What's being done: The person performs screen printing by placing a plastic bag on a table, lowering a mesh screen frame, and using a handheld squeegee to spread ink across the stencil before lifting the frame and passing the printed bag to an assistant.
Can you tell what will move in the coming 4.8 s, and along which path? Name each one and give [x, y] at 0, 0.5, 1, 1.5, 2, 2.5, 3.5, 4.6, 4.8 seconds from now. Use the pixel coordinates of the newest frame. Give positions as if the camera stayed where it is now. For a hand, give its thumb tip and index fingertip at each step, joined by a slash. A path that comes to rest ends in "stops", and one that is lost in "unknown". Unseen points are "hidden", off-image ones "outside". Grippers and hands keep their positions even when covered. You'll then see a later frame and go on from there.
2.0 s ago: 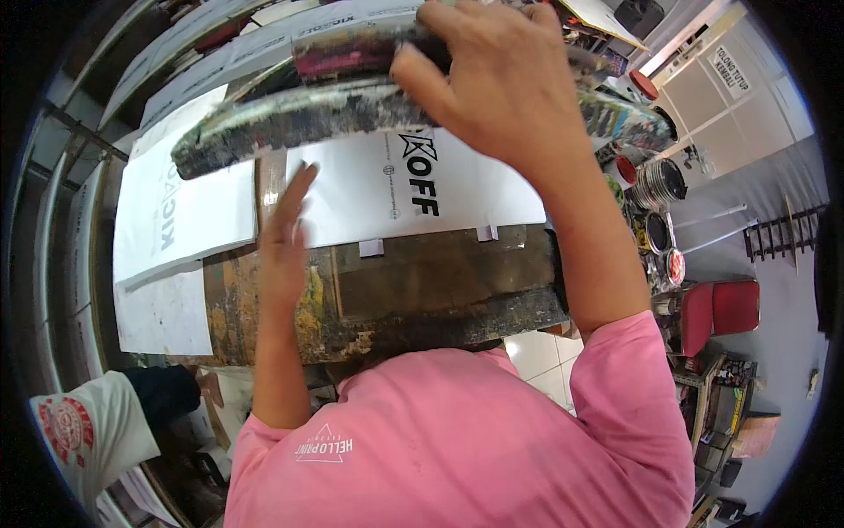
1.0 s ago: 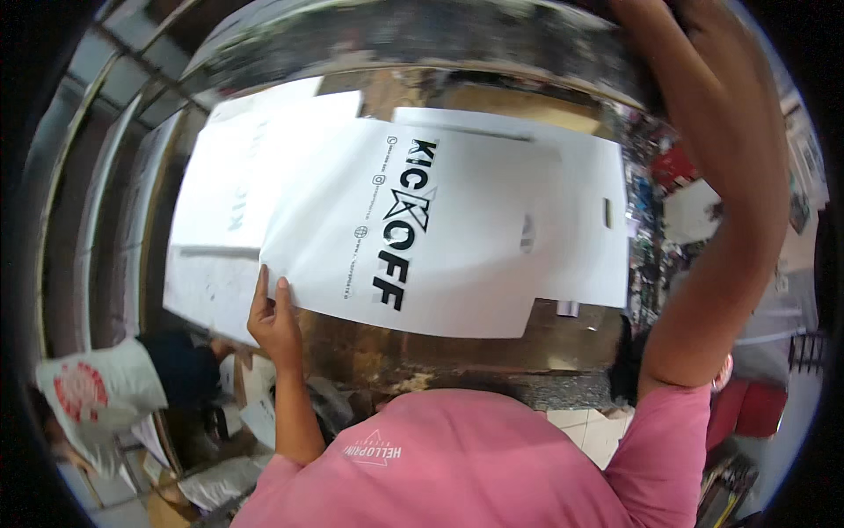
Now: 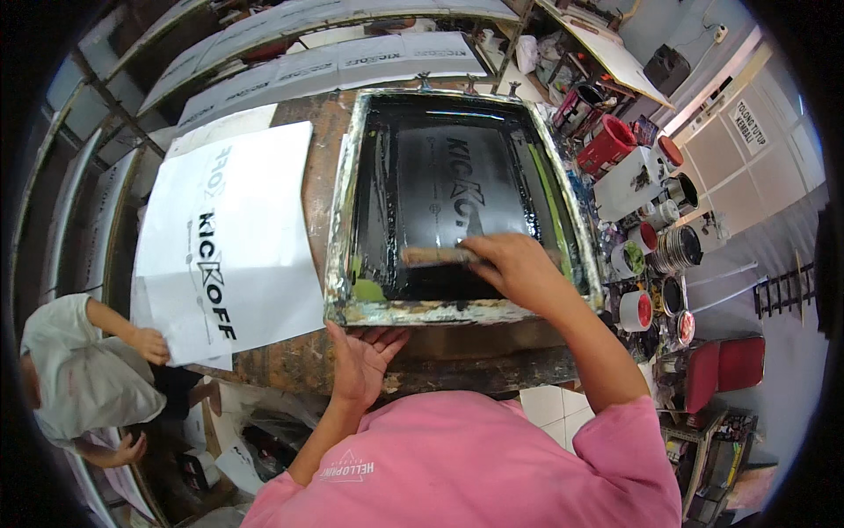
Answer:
ink-stained screen printing frame: [455, 198] [450, 214] [450, 214] [461, 208] [461, 158] [439, 70] [445, 148] [455, 204] [455, 204]
wooden squeegee: [468, 256] [445, 117] [466, 260] [479, 299] [496, 125] [494, 125] [492, 125] [450, 134] [451, 115]
white KICKOFF plastic bag: [515, 188] [515, 188] [515, 188] [515, 188] [515, 188] [483, 176] [208, 289] stops
left hand: [324, 319]/[375, 303] [325, 335]/[375, 326] [324, 331]/[374, 323] [325, 323]/[374, 312] [402, 292]/[357, 245] [388, 224]/[378, 196] [315, 303]/[277, 241] [317, 354]/[371, 335] [304, 356]/[369, 330]
right hand: [476, 272]/[467, 247] [433, 122]/[432, 109] [453, 277]/[454, 249] [460, 316]/[473, 291] [498, 114]/[534, 131] [509, 4]/[546, 57] [495, 125]/[526, 67] [433, 139]/[443, 130] [429, 120]/[440, 114]

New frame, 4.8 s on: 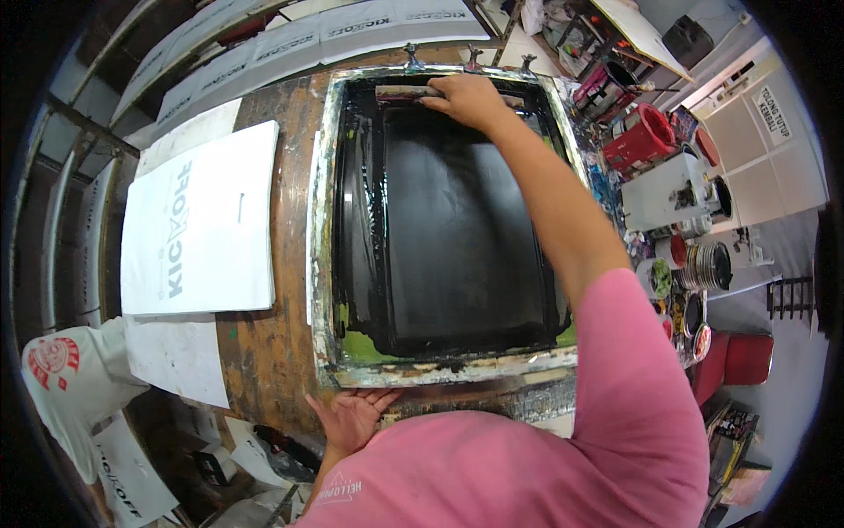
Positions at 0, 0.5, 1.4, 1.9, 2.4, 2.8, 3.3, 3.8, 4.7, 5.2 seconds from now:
ink-stained screen printing frame: [451, 218] [451, 218] [407, 65] [344, 54] [417, 105] [458, 227] [452, 221] [452, 221] [471, 160] [391, 49]
wooden squeegee: [448, 96] [479, 301] hidden hidden [541, 40] [477, 351] [453, 164] [452, 141] [518, 101] [511, 81]
white KICKOFF plastic bag: hidden hidden [453, 230] [370, 246] [199, 314] [162, 410] [162, 410] [162, 410] hidden hidden
left hand: [296, 398]/[362, 364] [298, 384]/[366, 363] [401, 325]/[353, 284] [229, 319]/[213, 298] [188, 344]/[168, 314] [296, 376]/[364, 351] [305, 395]/[364, 368] [296, 394]/[358, 369] [404, 336]/[344, 286] [413, 341]/[351, 291]
right hand: [421, 105]/[435, 95] [448, 316]/[467, 291] unknown

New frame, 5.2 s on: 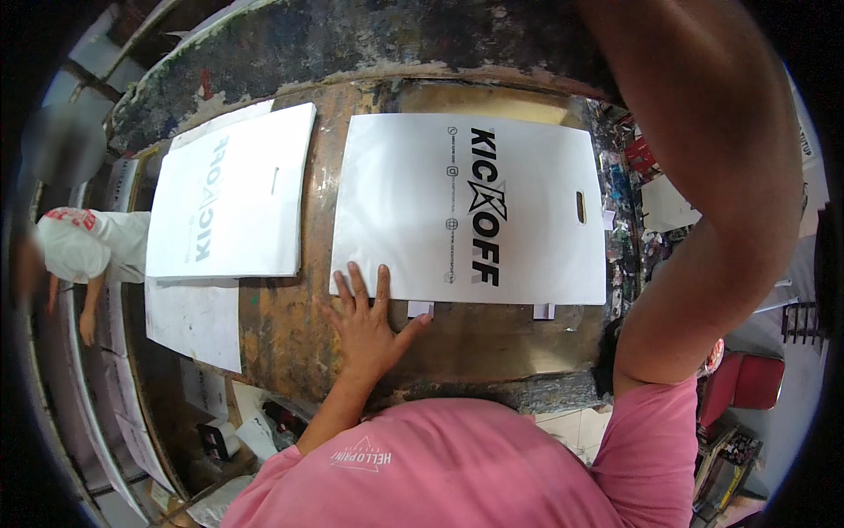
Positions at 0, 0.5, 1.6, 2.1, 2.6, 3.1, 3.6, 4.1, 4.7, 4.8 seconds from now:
ink-stained screen printing frame: [422, 37] [442, 74] [436, 86] [468, 207] [478, 201] [478, 201] [498, 224] [455, 110] [460, 31] [443, 40]
wooden squeegee: [500, 47] [486, 26] [504, 35] [500, 308] [477, 256] [479, 129] [513, 314] [485, 214] outside outside
white KICKOFF plastic bag: [472, 209] [472, 209] [272, 245] [177, 334] [177, 334] [177, 334] hidden hidden hidden hidden
white KICKOFF plastic bag: hidden hidden [475, 225] [475, 225] [475, 225] [475, 225] [475, 225] [475, 225] [472, 196] [439, 198]
left hand: [429, 319]/[374, 265] [426, 314]/[377, 268] [210, 322]/[196, 317] [261, 363]/[348, 314] [303, 350]/[359, 346] [300, 350]/[354, 338] [226, 378]/[317, 334] [407, 314]/[359, 267] [320, 238]/[301, 213] [283, 249]/[265, 226]
right hand: outside/[636, 45] outside/[600, 86] [546, 64]/[575, 31] [492, 326]/[503, 297] [458, 279]/[460, 248] [451, 135]/[467, 126] [488, 326]/[507, 288] [558, 29]/[596, 93] outside/[612, 16] outside/[631, 33]

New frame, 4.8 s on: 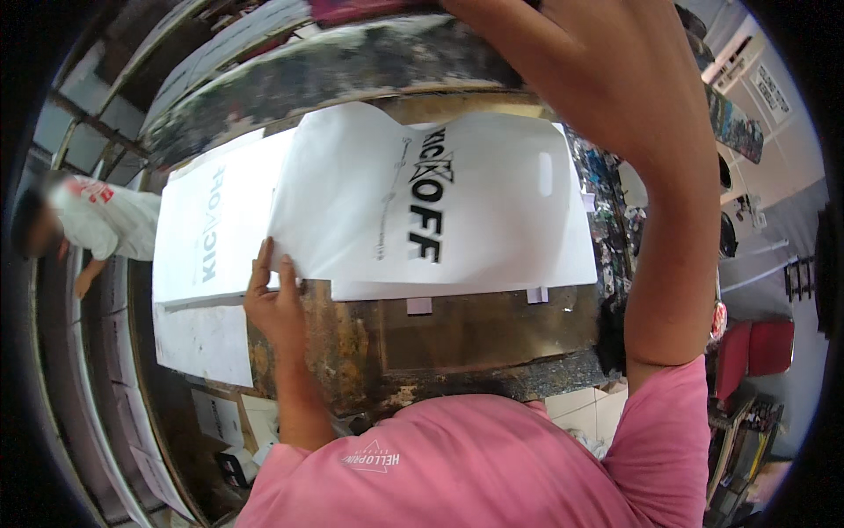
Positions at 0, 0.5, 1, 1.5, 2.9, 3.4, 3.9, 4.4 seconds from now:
ink-stained screen printing frame: [402, 55] [437, 88] [461, 195] [460, 209] [441, 149] [391, 67] [396, 92] [420, 124]
wooden squeegee: [369, 7] [476, 29] [482, 219] [451, 109] [462, 102] [445, 67] [427, 33] [462, 80]
white KICKOFF plastic bag: [425, 198] [268, 270] [240, 282] [240, 282] [240, 282] hidden hidden hidden
white KICKOFF plastic bag: [462, 285] [462, 285] [462, 285] [462, 285] [462, 285] [450, 205] [418, 229] [226, 276]
left hand: [286, 258]/[268, 239] [195, 298]/[169, 285] [321, 343]/[364, 327] [327, 347]/[375, 348] [414, 308]/[363, 262] [429, 300]/[373, 259] [293, 256]/[282, 231] [203, 260]/[195, 234]
right hand: outside/[531, 19] [479, 36]/outside [491, 235]/[478, 209] [432, 117]/[438, 103] [456, 115]/[521, 114] outside/[514, 25] [461, 22]/[518, 38] [483, 94]/[509, 4]

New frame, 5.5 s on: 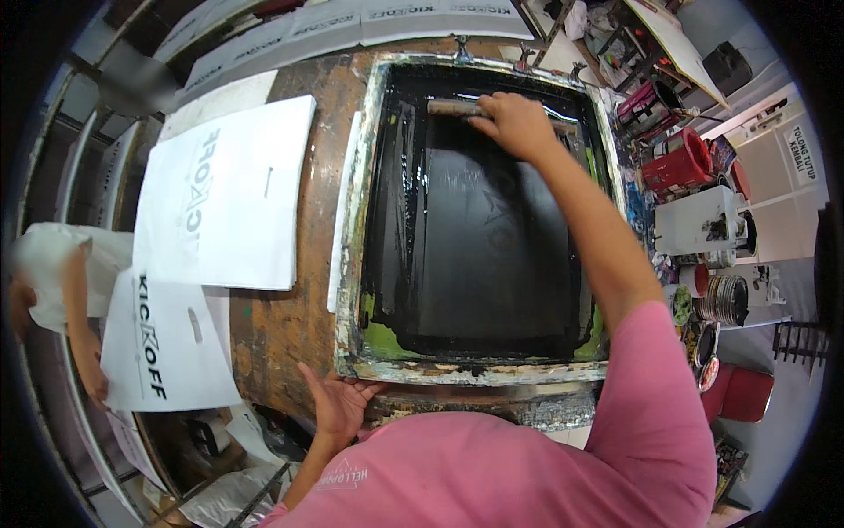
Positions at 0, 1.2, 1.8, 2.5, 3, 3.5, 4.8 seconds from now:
ink-stained screen printing frame: [485, 214] [530, 205] [468, 22] [476, 92] [494, 223] [482, 217] [516, 222]
wooden squeegee: [501, 115] [637, 241] [645, 168] [640, 66] [498, 356] [497, 168] [623, 186]
white KICKOFF plastic bag: [488, 312] [488, 312] [501, 230] [241, 240] [224, 268] stops
left hand: [293, 364]/[357, 358] [368, 364]/[335, 268] [392, 263]/[362, 225] [189, 323]/[162, 314] [295, 360]/[365, 339] [303, 364]/[360, 356] [412, 342]/[363, 273]
right hand: [472, 120]/[486, 108] [595, 268]/[640, 226] unknown

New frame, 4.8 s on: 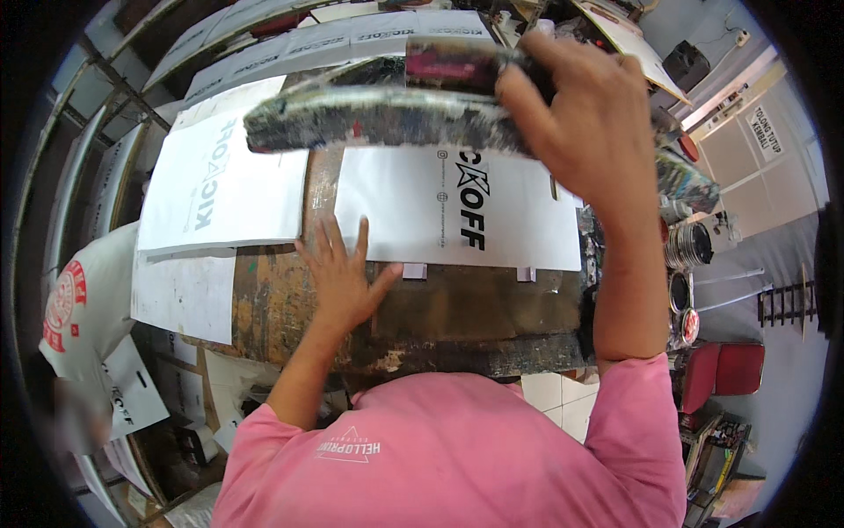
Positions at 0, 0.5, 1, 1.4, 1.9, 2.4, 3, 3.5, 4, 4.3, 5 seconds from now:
ink-stained screen printing frame: [468, 112] [437, 26] [429, 52] [447, 147] [461, 185] [455, 189] [470, 178] [475, 113] [441, 42] [422, 34] [460, 173]
wooden squeegee: [508, 66] [504, 29] outside [498, 159] [471, 247] [466, 92] [499, 259] [515, 69] [505, 160] [499, 200] [487, 264]
white KICKOFF plastic bag: [462, 201] [473, 151] [312, 204] [252, 219] [252, 219] [252, 219] [252, 219] [252, 219] hidden hidden hidden
white KICKOFF plastic bag: hidden [461, 233] [461, 233] [461, 233] [461, 233] [461, 233] [461, 233] [461, 233] [470, 164] [395, 186] [238, 189]
left hand: [403, 275]/[361, 219] [388, 195]/[368, 172] [205, 263]/[193, 253] [283, 302]/[334, 231] [313, 296]/[366, 297] [299, 307]/[354, 305] [280, 296]/[349, 275] [404, 274]/[358, 227] [387, 193]/[368, 167] [257, 214]/[245, 194] [270, 291]/[347, 275]
right hand: [506, 74]/[526, 54] outside outside [511, 178]/[523, 126] [456, 265]/[452, 237] [446, 97]/[454, 88] [473, 261]/[493, 238] [515, 65]/[534, 50] outside/[534, 9] outside/[540, 10] [471, 281]/[478, 260]

